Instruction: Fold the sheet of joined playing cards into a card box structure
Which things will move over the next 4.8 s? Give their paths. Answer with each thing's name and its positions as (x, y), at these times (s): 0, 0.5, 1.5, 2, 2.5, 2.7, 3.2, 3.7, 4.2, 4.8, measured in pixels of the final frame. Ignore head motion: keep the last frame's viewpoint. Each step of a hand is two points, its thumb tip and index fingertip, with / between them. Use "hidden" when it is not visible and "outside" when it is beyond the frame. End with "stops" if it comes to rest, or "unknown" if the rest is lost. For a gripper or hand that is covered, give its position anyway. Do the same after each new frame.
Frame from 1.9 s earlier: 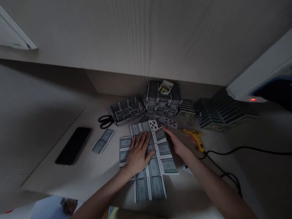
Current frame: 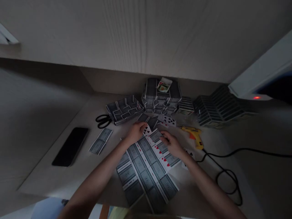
sheet of joined playing cards: (146, 165) (146, 168) (145, 170) (146, 171) (146, 170) (147, 171) (146, 171) (151, 162) stops
left hand: (146, 125)/(148, 126) (147, 131)/(151, 132) (147, 137)/(149, 139) (150, 136)/(150, 137) (141, 139)/(147, 137) (143, 140)/(149, 139) (143, 139)/(146, 137) (150, 147)/(154, 138) (154, 158)/(153, 143) (154, 158)/(153, 143)
right hand: (161, 138)/(158, 135) (158, 140)/(155, 134) (154, 138)/(151, 137) (153, 139)/(150, 138) (156, 147)/(147, 138) (155, 147)/(146, 139) (157, 150)/(151, 142) (163, 140)/(158, 133) (163, 141)/(158, 134) (155, 139)/(157, 131)

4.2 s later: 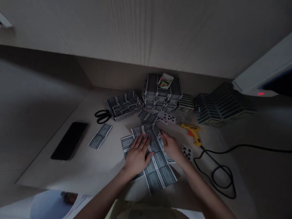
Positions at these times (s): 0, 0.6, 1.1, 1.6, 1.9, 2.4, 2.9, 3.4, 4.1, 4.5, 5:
sheet of joined playing cards: (150, 157) (150, 157) (150, 158) (148, 158) (144, 163) (153, 156) (152, 158) (147, 162) (154, 157) (154, 157) (156, 158)
left hand: (153, 153)/(152, 139) (153, 153)/(152, 139) (153, 153)/(152, 139) (148, 140)/(149, 135) (154, 134)/(153, 134) (151, 131)/(152, 127) (154, 137)/(155, 133) (156, 132)/(155, 134) (156, 139)/(156, 139) (160, 139)/(160, 137) (160, 137)/(160, 140)
right hand: (162, 137)/(157, 130) (154, 135)/(157, 128) (156, 130)/(157, 133) (160, 133)/(153, 137) (155, 140)/(154, 137) (162, 132)/(155, 124) (165, 135)/(161, 120) (164, 135)/(157, 124) (167, 129)/(162, 121) (170, 131)/(166, 124) (167, 126)/(163, 124)

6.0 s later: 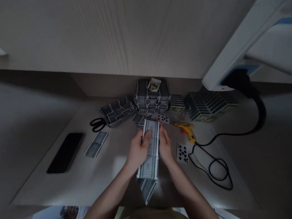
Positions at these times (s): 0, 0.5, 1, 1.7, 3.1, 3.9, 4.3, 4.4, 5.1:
sheet of joined playing cards: (149, 155) (143, 157) (146, 162) (145, 164) (149, 163) (148, 157) stops
left hand: (150, 133)/(151, 136) (151, 148)/(149, 139) (145, 130)/(149, 128) (142, 132)/(144, 132) (144, 138)/(144, 138) (137, 135)/(139, 133) (135, 136)/(140, 131) (136, 137)/(141, 132) (140, 136)/(141, 134)
right hand: (162, 130)/(157, 122) (152, 143)/(150, 133) (153, 142)/(152, 135) (155, 141)/(151, 140) (156, 144)/(155, 139) (154, 136)/(155, 134) (153, 138)/(154, 133) (152, 138)/(153, 135) (151, 136)/(151, 133)

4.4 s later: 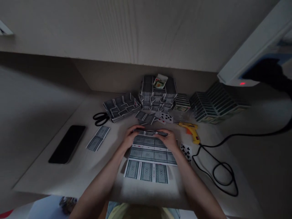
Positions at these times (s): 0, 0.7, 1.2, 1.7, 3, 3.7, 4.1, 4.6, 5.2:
left hand: (138, 133)/(144, 129) (143, 133)/(144, 131) (143, 133)/(142, 133) (143, 133)/(142, 133) (142, 135)/(143, 130) (137, 139)/(144, 130) (138, 137)/(145, 128) (136, 133)/(142, 124) (137, 132)/(140, 122)
right hand: (155, 135)/(156, 132) (154, 133)/(154, 131) (153, 134)/(153, 133) (153, 134)/(153, 133) (155, 135)/(156, 132) (159, 136)/(158, 129) (158, 135)/(159, 133) (162, 132)/(161, 129) (165, 135)/(166, 125)

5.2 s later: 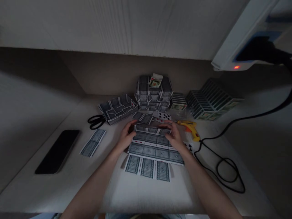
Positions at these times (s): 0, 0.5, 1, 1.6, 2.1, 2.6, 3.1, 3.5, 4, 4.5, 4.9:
sheet of joined playing cards: (151, 152) (153, 155) (151, 162) (151, 161) (144, 157) (146, 165) (144, 166) (144, 167) (142, 168) (139, 168) (139, 168)
single clubs playing card: (164, 116) (164, 116) (164, 116) (162, 119) (163, 128) (158, 132) (158, 127) (158, 128) (157, 131) (154, 135) (154, 135)
left hand: (135, 133)/(138, 122) (132, 135)/(138, 127) (136, 143)/(143, 136) (136, 142)/(142, 137) (131, 136)/(133, 131) (133, 143)/(140, 131) (135, 145)/(143, 129) (136, 145)/(145, 130) (138, 146)/(147, 133) (133, 146)/(146, 132) (133, 145)/(146, 133)
right hand: (165, 134)/(165, 123) (176, 123)/(174, 121) (166, 130)/(161, 125) (167, 128)/(164, 121) (169, 125)/(169, 124) (160, 131)/(163, 128) (161, 130)/(163, 125) (161, 130)/(162, 127) (160, 131)/(160, 129) (159, 134)/(157, 133) (159, 133)/(157, 135)

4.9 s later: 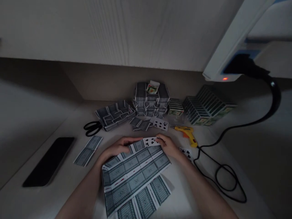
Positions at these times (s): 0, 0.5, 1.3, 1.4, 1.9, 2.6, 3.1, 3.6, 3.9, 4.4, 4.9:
sheet of joined playing cards: (136, 178) (135, 182) (137, 184) (137, 184) (139, 182) (143, 182) (147, 182) (145, 191) (145, 190) (142, 182) (138, 188)
left hand: (130, 153)/(143, 140) (132, 155)/(145, 143) (133, 155)/(144, 144) (133, 155)/(144, 144) (140, 149)/(145, 144) (141, 147)/(146, 144) (143, 147)/(146, 143) (145, 152)/(148, 151) (144, 150)/(146, 149) (138, 149)/(144, 139) (141, 146)/(140, 145)
right hand: (157, 140)/(154, 142) (155, 142)/(153, 145) (151, 145)/(148, 146) (151, 145)/(148, 146) (151, 144)/(150, 144) (145, 164)/(145, 142) (147, 159)/(142, 145) (149, 152)/(151, 153) (148, 151)/(150, 151) (153, 150)/(153, 138) (152, 150)/(151, 147)

